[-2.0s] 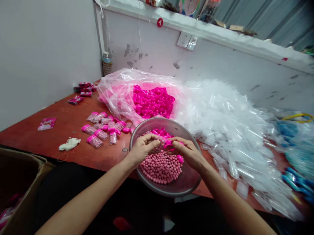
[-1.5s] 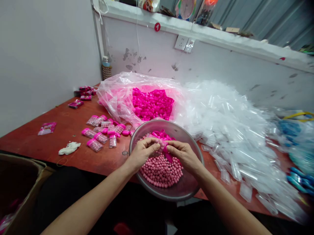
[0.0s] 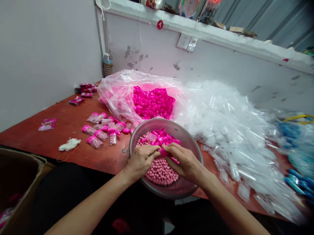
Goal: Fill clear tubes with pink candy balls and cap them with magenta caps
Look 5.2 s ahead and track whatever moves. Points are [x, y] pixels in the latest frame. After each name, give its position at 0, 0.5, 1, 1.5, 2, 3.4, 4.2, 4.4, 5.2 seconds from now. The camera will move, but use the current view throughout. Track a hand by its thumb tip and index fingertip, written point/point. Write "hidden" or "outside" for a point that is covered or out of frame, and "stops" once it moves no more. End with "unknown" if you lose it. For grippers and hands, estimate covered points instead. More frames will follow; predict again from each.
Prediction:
clear plastic tube: [159, 154] [161, 147] [168, 157] [158, 153] hidden [106, 126] stops
magenta flip cap: [164, 152] [169, 142] [171, 151] [161, 146] hidden [110, 134] stops
clear plastic tube: hidden hidden hidden hidden [227, 170] [165, 154] [168, 158] [168, 160] [172, 168]
left hand: [161, 152]/[167, 150] [164, 144]/[167, 141] [168, 152]/[172, 146] [167, 148]/[166, 140] [141, 126]/[139, 119] [159, 146]/[161, 136] [167, 159]/[172, 156] [167, 160]/[173, 156] [172, 171]/[178, 171]
right hand: [167, 157]/[161, 153] [183, 151]/[174, 142] [178, 147]/[169, 146] [179, 144]/[166, 143] [232, 177]/[220, 170] [165, 163]/[160, 149] [170, 163]/[170, 157] [170, 167]/[169, 161] [167, 143]/[166, 143]

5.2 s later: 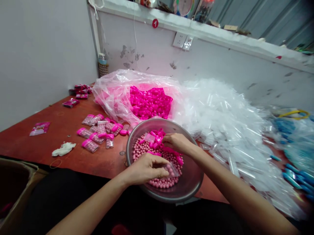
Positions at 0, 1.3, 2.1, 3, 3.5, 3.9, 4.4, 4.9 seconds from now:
clear plastic tube: [171, 170] [162, 159] [160, 151] [158, 154] [143, 149] [133, 146] [121, 142] [121, 142]
magenta flip cap: [160, 140] [165, 156] [166, 145] [160, 146] [144, 144] [131, 141] [116, 139] [116, 139]
clear plastic tube: hidden hidden hidden hidden [218, 156] [211, 152] [163, 162] [157, 161]
left hand: [171, 173]/[178, 173] [164, 159]/[168, 155] [161, 148]/[162, 142] [156, 149]/[157, 141] unknown
right hand: [165, 143]/[164, 143] [169, 162]/[169, 163] [181, 155]/[175, 146] [177, 146]/[162, 150] [221, 163]/[213, 160] [207, 156]/[205, 147] [163, 160]/[163, 161] [159, 169]/[154, 157]

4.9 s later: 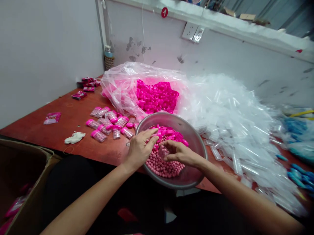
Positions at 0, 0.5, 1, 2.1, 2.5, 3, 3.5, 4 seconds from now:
clear plastic tube: [163, 152] [177, 150] [164, 136] [170, 144] [169, 148] [169, 146] [168, 144] [171, 154]
magenta flip cap: hidden hidden hidden [178, 147] [174, 144] [171, 150] [176, 142] [175, 148]
left hand: [158, 138]/[160, 130] [179, 150]/[177, 145] [166, 138]/[166, 133] [172, 144]/[174, 140] [171, 147]/[174, 141] [169, 152]/[176, 148] [169, 144]/[170, 138] [170, 149]/[174, 143]
right hand: [165, 159]/[160, 148] [184, 154]/[180, 145] [176, 151]/[175, 150] [177, 146]/[171, 139] [178, 148]/[173, 140] [178, 155]/[169, 146] [190, 151]/[183, 143] [178, 146]/[171, 145]

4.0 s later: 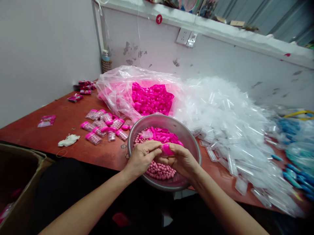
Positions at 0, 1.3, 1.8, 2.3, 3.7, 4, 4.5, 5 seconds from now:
clear plastic tube: hidden [204, 155] [168, 211] hidden [169, 147] [167, 150] [166, 156] [153, 137]
clear plastic tube: hidden hidden [167, 210] hidden [158, 158] [148, 164] stops
left hand: [162, 151]/[167, 145] [184, 165]/[186, 148] [155, 229]/[164, 217] unknown
right hand: [169, 148]/[163, 147] [209, 163]/[206, 150] unknown

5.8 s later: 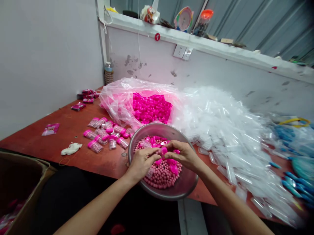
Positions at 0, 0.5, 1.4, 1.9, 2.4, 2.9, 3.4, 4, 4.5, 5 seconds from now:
clear plastic tube: [158, 154] [157, 156] [165, 162] hidden hidden hidden hidden hidden hidden hidden
clear plastic tube: [149, 172] [149, 172] [149, 172] [149, 172] [155, 168] [162, 162] [161, 160] [160, 157] [164, 161] [158, 152]
magenta flip cap: [163, 151] [162, 154] [169, 156] hidden hidden hidden hidden hidden hidden hidden
right hand: [165, 155]/[164, 152] [163, 158]/[165, 156] [169, 151]/[161, 154] [152, 162]/[150, 158] unknown

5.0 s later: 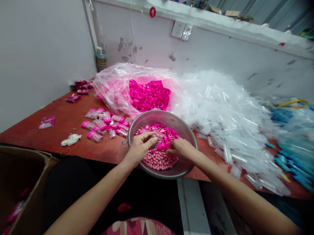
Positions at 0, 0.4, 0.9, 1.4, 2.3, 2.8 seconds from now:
clear plastic tube: [157, 136] [153, 137] [155, 140] [158, 140] [154, 141] [161, 150]
magenta flip cap: [166, 146] [168, 142] [164, 147] [170, 146] [163, 136] [165, 144]
left hand: [159, 138]/[160, 134] [157, 136]/[158, 133] [158, 137]/[158, 136] [159, 140]/[162, 139] [156, 137]/[160, 133] [160, 145]/[164, 140]
right hand: [167, 151]/[171, 149] [173, 146]/[173, 146] [163, 143]/[161, 142] [169, 141]/[167, 128] [176, 144]/[172, 133] [165, 142]/[158, 141]

